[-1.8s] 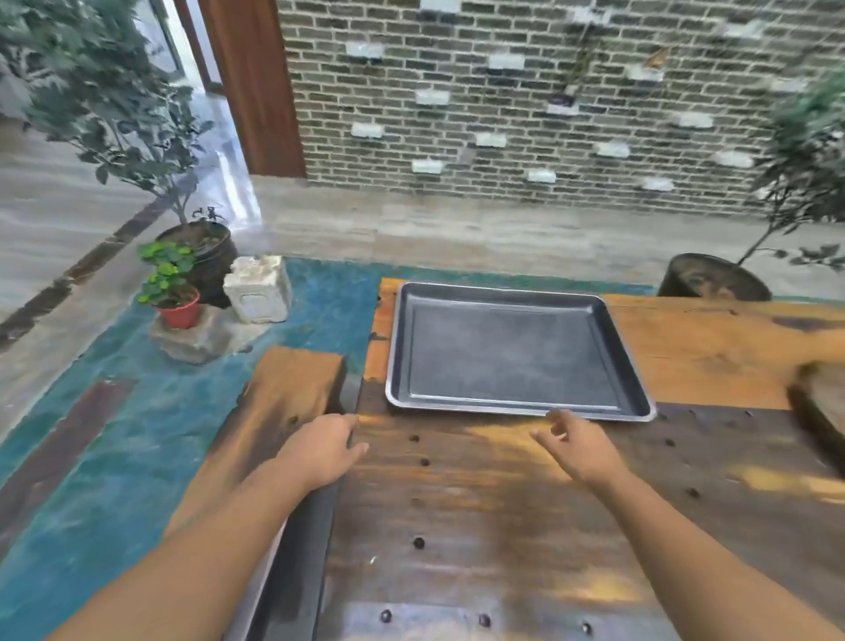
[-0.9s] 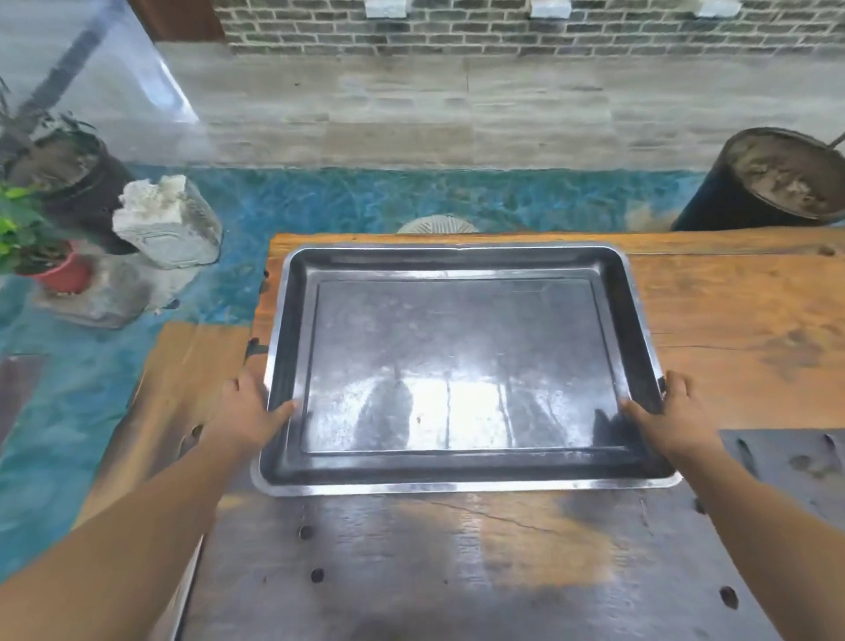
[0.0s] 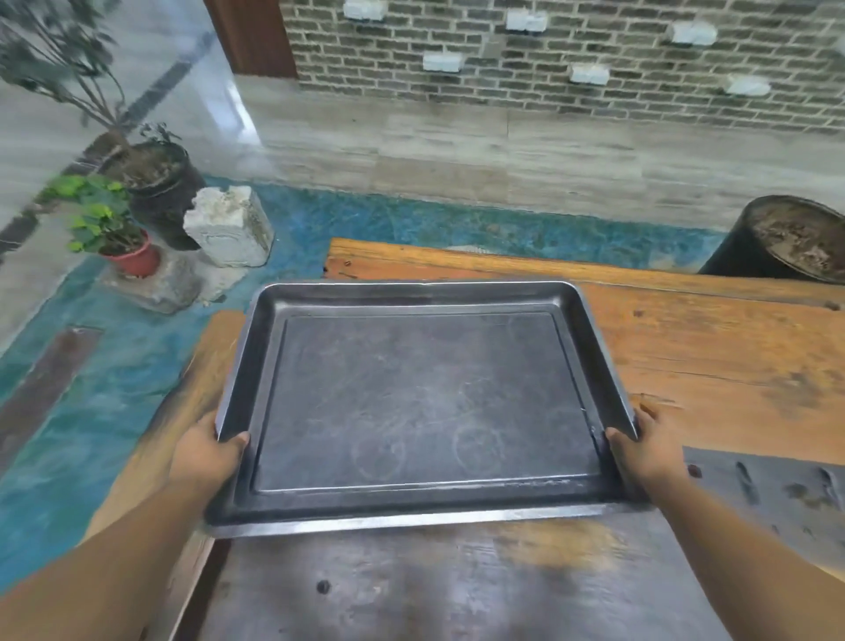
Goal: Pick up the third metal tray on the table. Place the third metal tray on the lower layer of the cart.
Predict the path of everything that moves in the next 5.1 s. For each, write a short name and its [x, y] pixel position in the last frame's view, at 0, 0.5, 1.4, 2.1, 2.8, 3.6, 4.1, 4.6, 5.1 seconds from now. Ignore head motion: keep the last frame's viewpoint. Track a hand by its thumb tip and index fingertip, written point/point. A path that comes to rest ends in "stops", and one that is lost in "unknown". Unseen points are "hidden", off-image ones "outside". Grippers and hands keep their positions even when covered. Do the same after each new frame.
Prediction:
dull metal tray: [425, 399] outside hidden hidden hidden hidden outside outside outside
left hand: [245, 433]/[236, 427] outside unknown
right hand: [609, 429]/[622, 414] [373, 461]/[377, 444] outside unknown

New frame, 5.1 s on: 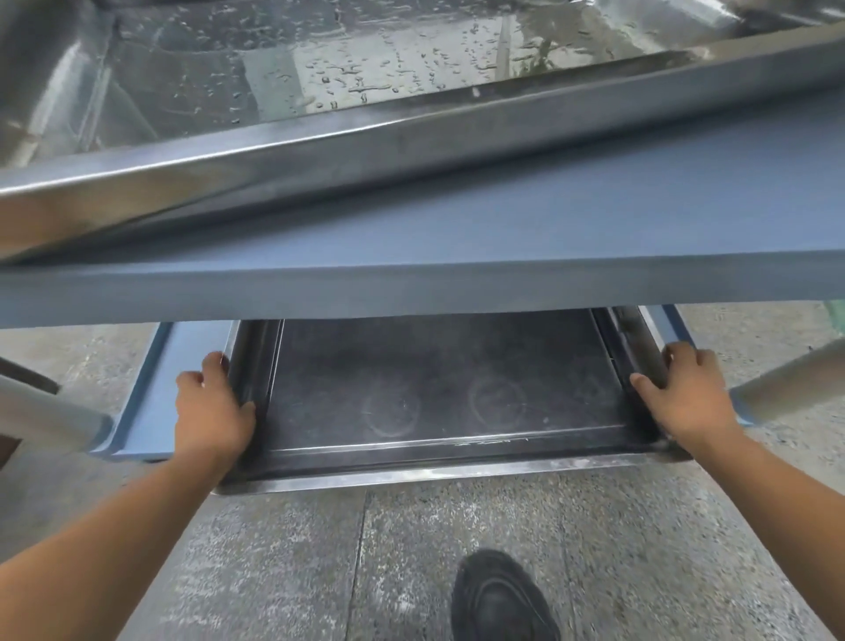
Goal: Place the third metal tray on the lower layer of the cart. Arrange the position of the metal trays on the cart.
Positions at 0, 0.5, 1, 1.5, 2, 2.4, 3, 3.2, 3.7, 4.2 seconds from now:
dull metal tray: [446, 366] [439, 375] [444, 364] [437, 339] [427, 335] [431, 340] [239, 270] stops
left hand: [250, 406]/[225, 372] [373, 508]/[354, 418] [385, 469]/[360, 422] [395, 424]/[367, 387] [407, 410]/[374, 381] [409, 411]/[374, 384] [334, 464]/[347, 450] unknown
right hand: [632, 376]/[663, 363] [510, 497]/[536, 411] [512, 449]/[536, 398] [510, 395]/[538, 356] [513, 371]/[544, 336] [515, 371]/[545, 332] [605, 488]/[608, 468] unknown

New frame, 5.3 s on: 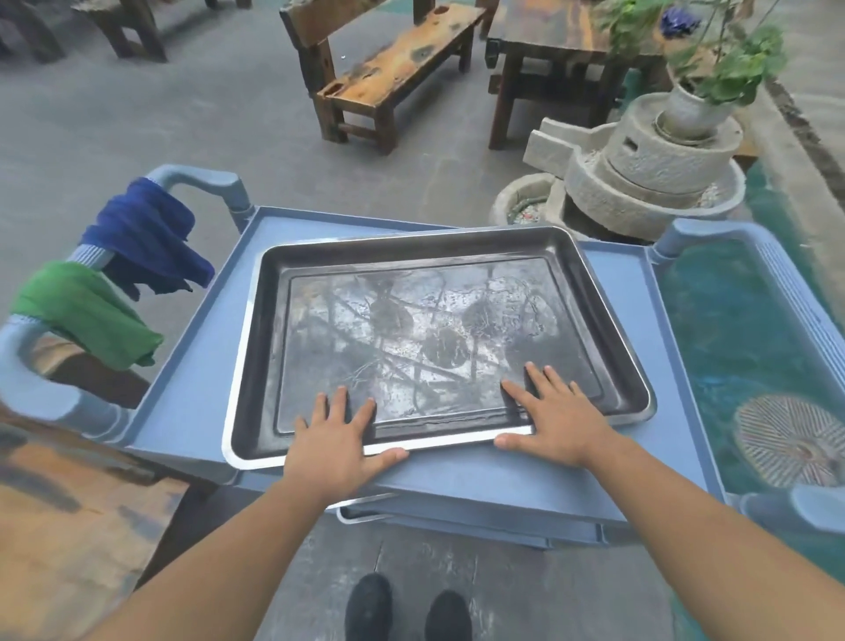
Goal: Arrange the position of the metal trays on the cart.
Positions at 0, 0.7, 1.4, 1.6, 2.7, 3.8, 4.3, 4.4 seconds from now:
scuffed metal tray: [429, 341] [447, 325] [440, 357] [437, 369] [425, 378] [425, 393] stops
shiny wet metal tray: [357, 501] [357, 501] [357, 501] [357, 501] [357, 501] [357, 501] [421, 448] [420, 442]
left hand: [403, 446]/[370, 398] [390, 418]/[378, 364] [381, 466]/[366, 402] [374, 486]/[360, 417] [369, 495]/[357, 428] [358, 597]/[348, 558] [414, 498]/[393, 460] [418, 502]/[397, 453]
right hand: [495, 439]/[505, 375] [478, 434]/[510, 381] [477, 482]/[507, 416] [474, 501]/[505, 430] [468, 514]/[503, 441] [461, 630]/[480, 568] [466, 496]/[486, 457] [470, 483]/[489, 446]

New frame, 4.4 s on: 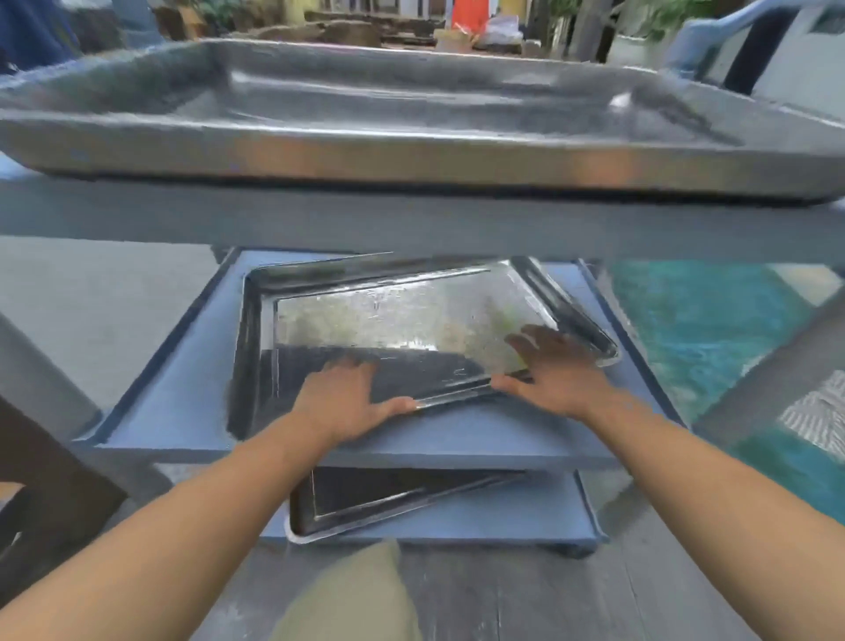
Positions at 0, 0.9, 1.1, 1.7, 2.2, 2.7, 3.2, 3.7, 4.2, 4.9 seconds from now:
dull metal tray: [396, 488] [396, 488] [396, 488] [396, 488] [396, 488] [396, 488] [396, 488] [396, 488] [408, 471] [417, 464]
shiny wet metal tray: [409, 336] [421, 335] [428, 332] [428, 341] [430, 360] [429, 363] [416, 366] stops
left hand: [418, 400]/[376, 362] [397, 403]/[376, 360] [387, 395]/[373, 355] [389, 409]/[357, 375] [387, 446]/[353, 396] [386, 456]/[354, 404] [370, 522]/[376, 497] [375, 523]/[365, 499] [389, 519]/[364, 487] [375, 489]/[363, 458]
right hand: [494, 379]/[508, 338] [473, 399]/[521, 397] [465, 399]/[515, 401] [466, 412]/[519, 416] [475, 449]/[523, 440] [482, 461]/[512, 423] [481, 522]/[473, 486] [455, 528]/[457, 486] [454, 503]/[468, 456] [437, 491]/[467, 462]

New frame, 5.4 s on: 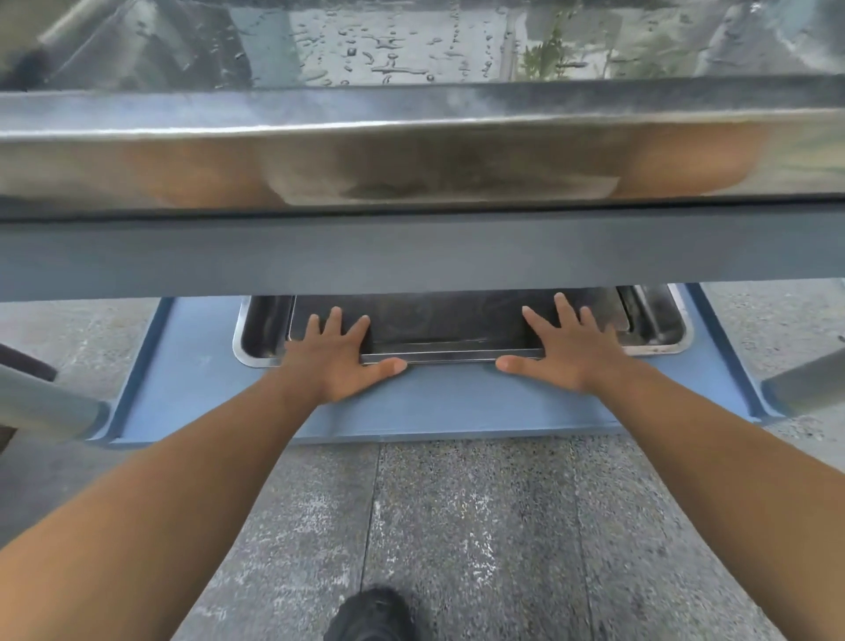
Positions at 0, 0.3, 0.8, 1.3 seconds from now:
dull metal tray: [459, 313] [458, 316] [462, 335] [463, 348]
left hand: [404, 361]/[364, 313] [403, 375]/[363, 323] [395, 420]/[357, 356] [396, 447]/[354, 377]
right hand: [497, 362]/[525, 307] [498, 374]/[523, 316] [498, 421]/[527, 353] [499, 449]/[531, 372]

